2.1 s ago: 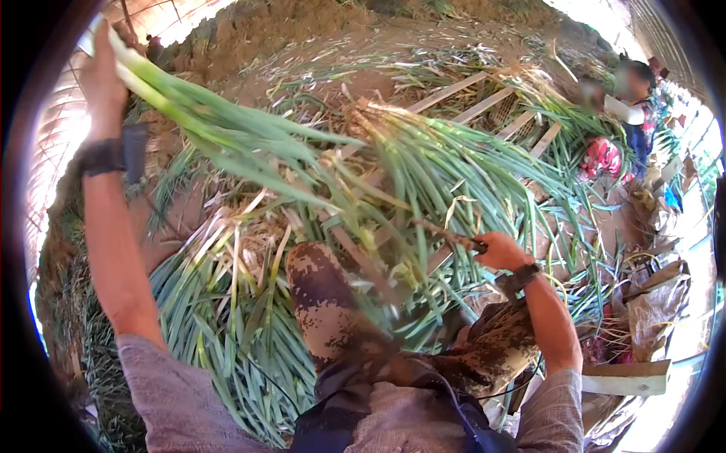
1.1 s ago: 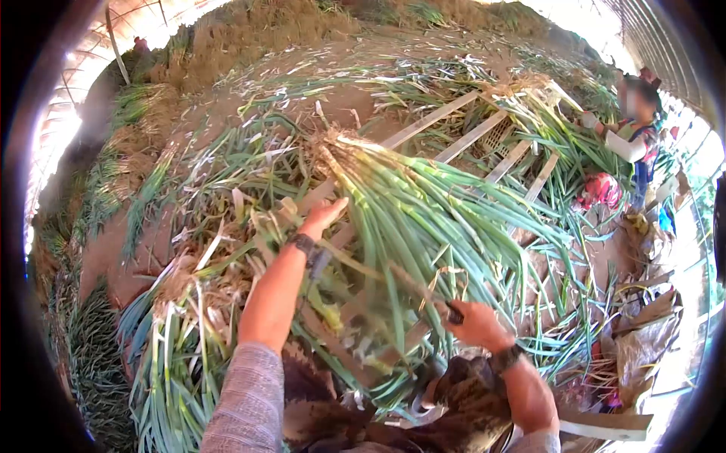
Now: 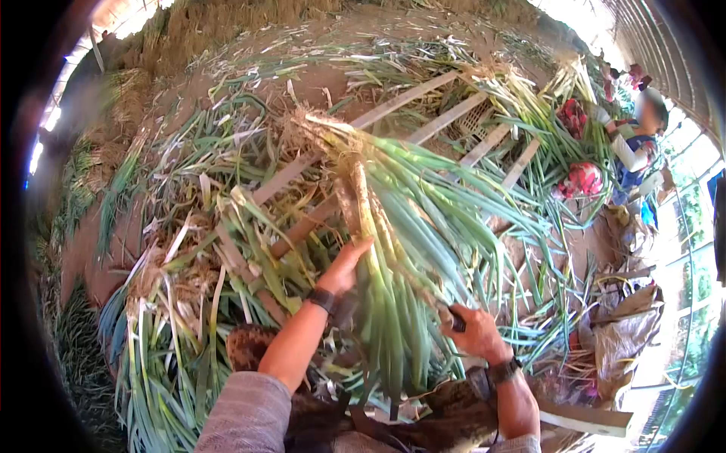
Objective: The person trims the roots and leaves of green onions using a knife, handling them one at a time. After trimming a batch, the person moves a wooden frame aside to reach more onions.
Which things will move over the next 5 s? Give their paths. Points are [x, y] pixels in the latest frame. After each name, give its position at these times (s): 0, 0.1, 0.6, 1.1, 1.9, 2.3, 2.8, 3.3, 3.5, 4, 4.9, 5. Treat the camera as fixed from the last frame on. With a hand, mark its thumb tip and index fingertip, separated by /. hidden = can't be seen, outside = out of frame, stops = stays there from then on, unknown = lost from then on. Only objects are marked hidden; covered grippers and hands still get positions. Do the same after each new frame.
knife with dark handle: [436, 301] [441, 312] [412, 317] [395, 298] [402, 299] [402, 289] [422, 308] [418, 301] [429, 295] [417, 292] [399, 310] [395, 314]
green onion: [374, 272] [369, 280] [361, 285] [359, 277] [343, 296] [353, 295] [368, 298] [364, 292] [363, 293] [368, 301] [334, 293] [328, 295]
left hand: [366, 232]/[373, 235] [362, 243]/[367, 247] [343, 255]/[335, 249] [344, 234]/[328, 227] [345, 266]/[339, 258] [348, 259]/[345, 272] [359, 262]/[346, 257] [364, 244]/[363, 244] [355, 231]/[360, 232] [366, 261]/[367, 259] [297, 233]/[312, 231] [290, 235]/[302, 231]
right hand: [444, 323]/[450, 312] [449, 328]/[456, 318] [425, 329]/[435, 322] [406, 313]/[416, 302] [412, 316]/[419, 300] [407, 308]/[418, 293] [430, 328]/[442, 320] [430, 326]/[442, 315] [433, 313]/[441, 295] [425, 308]/[432, 293] [414, 325]/[420, 315] [411, 328]/[417, 318]

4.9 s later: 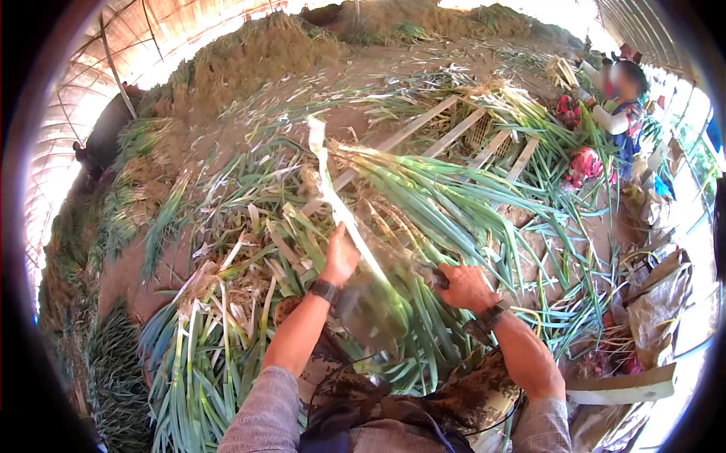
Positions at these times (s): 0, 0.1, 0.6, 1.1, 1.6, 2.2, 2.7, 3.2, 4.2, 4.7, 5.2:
knife with dark handle: [424, 271] [421, 272] [404, 266] [407, 295] [450, 277] [437, 287] [436, 282] [421, 291] [422, 276] [434, 280] [436, 291]
green onion: [372, 266] [368, 268] [370, 273] [363, 297] [96, 234] hidden hidden hidden hidden hidden hidden
green onion: hidden hidden hidden hidden [416, 286] [416, 286] [404, 279] [363, 264] [350, 257] [347, 268] [268, 146]
left hand: [342, 219]/[352, 218] [336, 220]/[345, 219] [339, 226]/[354, 224] [341, 265]/[347, 267] [61, 140]/[66, 148] [387, 287]/[390, 285] [390, 257]/[396, 259] [343, 238]/[352, 235] [340, 218]/[346, 219] [333, 213]/[342, 211] [363, 236]/[365, 233]
right hand: [438, 281]/[442, 274] [434, 281]/[439, 275] [419, 279]/[423, 265] [429, 308]/[428, 294] [467, 294]/[474, 286] [452, 300]/[460, 294] [453, 298]/[460, 291] [437, 300]/[443, 293] [431, 289]/[437, 277] [445, 294]/[447, 280] [452, 299]/[461, 297]

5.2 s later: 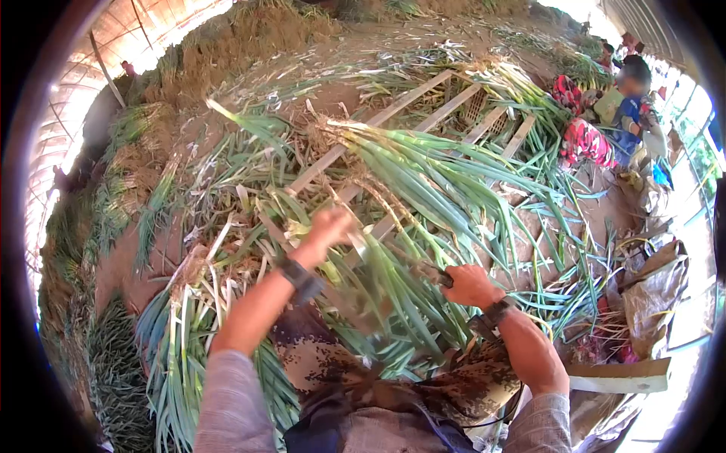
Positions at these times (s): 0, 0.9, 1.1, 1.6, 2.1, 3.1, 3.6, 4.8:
knife with dark handle: [428, 271] [417, 267] [421, 265] [415, 271] [417, 278] [416, 260] [417, 260] [414, 246]
green onion: [377, 251] [374, 240] [371, 234] [373, 237] [372, 242] [368, 227] [384, 241] [366, 249]
left hand: [350, 213]/[352, 211] [362, 222]/[367, 223] [354, 210]/[360, 210] [357, 212]/[363, 209] [362, 221]/[360, 216] [353, 206]/[370, 207] [360, 215]/[370, 220] [348, 203]/[364, 222]
right hand: [444, 280]/[453, 278] [431, 280]/[441, 273] [433, 276]/[441, 270] [431, 277]/[437, 272] [443, 291]/[444, 284] [432, 272]/[434, 265] [437, 275]/[441, 269] [426, 258]/[430, 245]

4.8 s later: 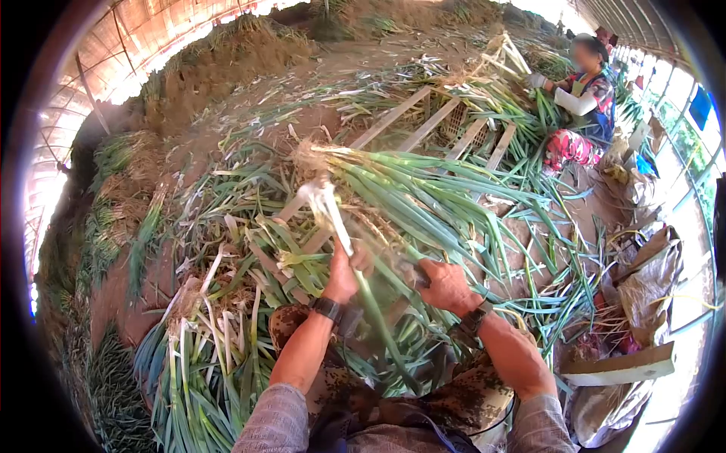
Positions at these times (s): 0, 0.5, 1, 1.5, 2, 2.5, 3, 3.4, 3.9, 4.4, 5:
knife with dark handle: [406, 268] [397, 252] [399, 258] [403, 253] [405, 259] [440, 271] [434, 285] [434, 283] [447, 292] [441, 292] [421, 282]
green onion: [360, 277] [366, 285] [359, 279] [361, 288] [355, 285] [227, 253] [108, 310] [160, 396] hidden hidden hidden
green onion: [396, 259] [396, 259] [396, 259] [396, 259] [396, 259] [396, 259] [396, 259] [396, 259] [398, 260] [389, 269] [390, 276]
left hand: [338, 231]/[355, 248] [348, 235]/[357, 259] [329, 221]/[347, 234] [334, 229]/[355, 251] [343, 232]/[358, 256] [170, 143]/[195, 160] [88, 190]/[85, 203] [229, 257]/[231, 264] [398, 260]/[400, 262] [386, 261]/[391, 263] [394, 278]/[397, 277]
right hand: [419, 279]/[422, 266] [410, 262]/[413, 250] [412, 270]/[412, 258] [414, 265]/[416, 252] [421, 267]/[422, 253] [454, 288]/[461, 278] [454, 299]/[461, 292] [454, 298]/[462, 290] [460, 300]/[468, 297] [455, 300]/[461, 296] [429, 290]/[438, 285]

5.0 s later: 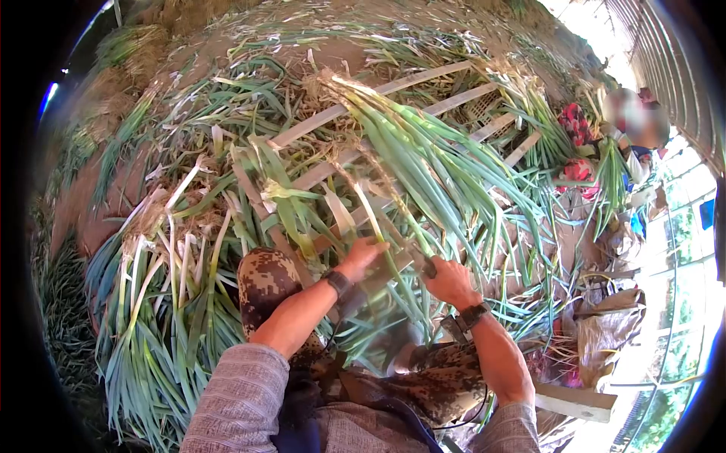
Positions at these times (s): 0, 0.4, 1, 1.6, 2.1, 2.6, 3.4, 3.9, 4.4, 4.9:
knife with dark handle: [416, 258] [418, 256] [427, 259] [422, 258] [420, 258] [448, 258] [452, 271] [437, 261] [445, 249] [452, 261]
green onion: [381, 240] [398, 241] [399, 250] [362, 260] [375, 265] [382, 260] [386, 265] [388, 269] [394, 266] [391, 255]
green onion: [415, 229] [415, 229] [415, 229] [415, 229] [415, 229] [415, 229] [417, 225] [411, 229] [411, 236] [420, 245]
left hand: [386, 243]/[388, 242] [409, 277]/[411, 271] [394, 234]/[401, 236] [343, 188]/[357, 200] [347, 186]/[358, 210] [389, 203]/[392, 205] [390, 210]/[392, 213] [381, 214]/[394, 217] [397, 223]/[405, 225] [394, 221]/[401, 215]
right hand: [423, 269]/[432, 266] [419, 268]/[430, 264] [429, 267]/[436, 262] [431, 272]/[436, 262] [431, 269]/[437, 260] [461, 279]/[467, 273] [460, 287]/[468, 282] [445, 274]/[452, 270] [447, 266]/[455, 262] [455, 275]/[461, 264]

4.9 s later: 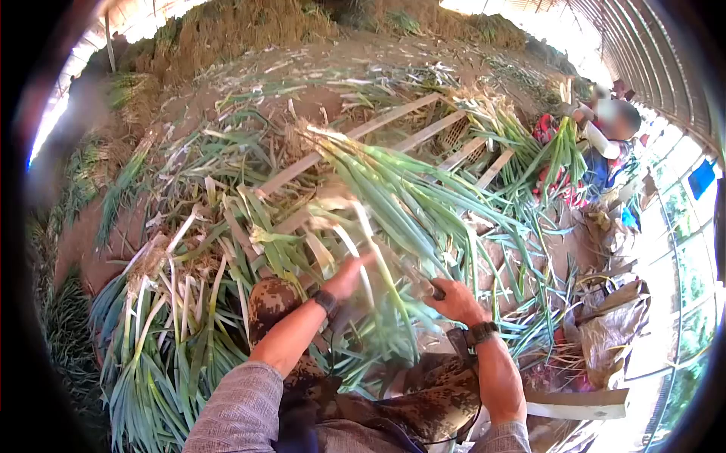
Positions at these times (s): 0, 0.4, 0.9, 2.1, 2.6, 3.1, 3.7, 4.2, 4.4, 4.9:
knife with dark handle: [422, 283] [428, 279] [406, 268] [382, 286] [399, 282] [398, 272] [396, 260] [412, 260] [416, 258] [407, 260]
green onion: [365, 283] [355, 273] [339, 268] [200, 202] [83, 301] hidden hidden hidden hidden hidden
green onion: [383, 270] [393, 287] [372, 297] [193, 224] [85, 304] hidden hidden hidden hidden hidden
clump of onion leaf scraps: [276, 247] [276, 247] [276, 247] [276, 247] [276, 247] [282, 253] [315, 231] [260, 131] [280, 118] hidden
left hand: [367, 253]/[374, 247] [345, 214]/[360, 221] [330, 212]/[340, 206] [144, 137]/[159, 153] [109, 246]/[102, 212] [275, 267]/[304, 239] [308, 230]/[318, 212] [253, 135]/[257, 116] [348, 157]/[343, 147] [379, 167]/[373, 157]
right hand: [426, 295]/[432, 286] [432, 291]/[437, 280] [406, 280]/[412, 267] [396, 304]/[399, 290] [410, 303]/[418, 292] [414, 297]/[419, 286] [408, 283]/[415, 272] [420, 283]/[427, 277] [423, 280]/[430, 275] [421, 276]/[421, 263]

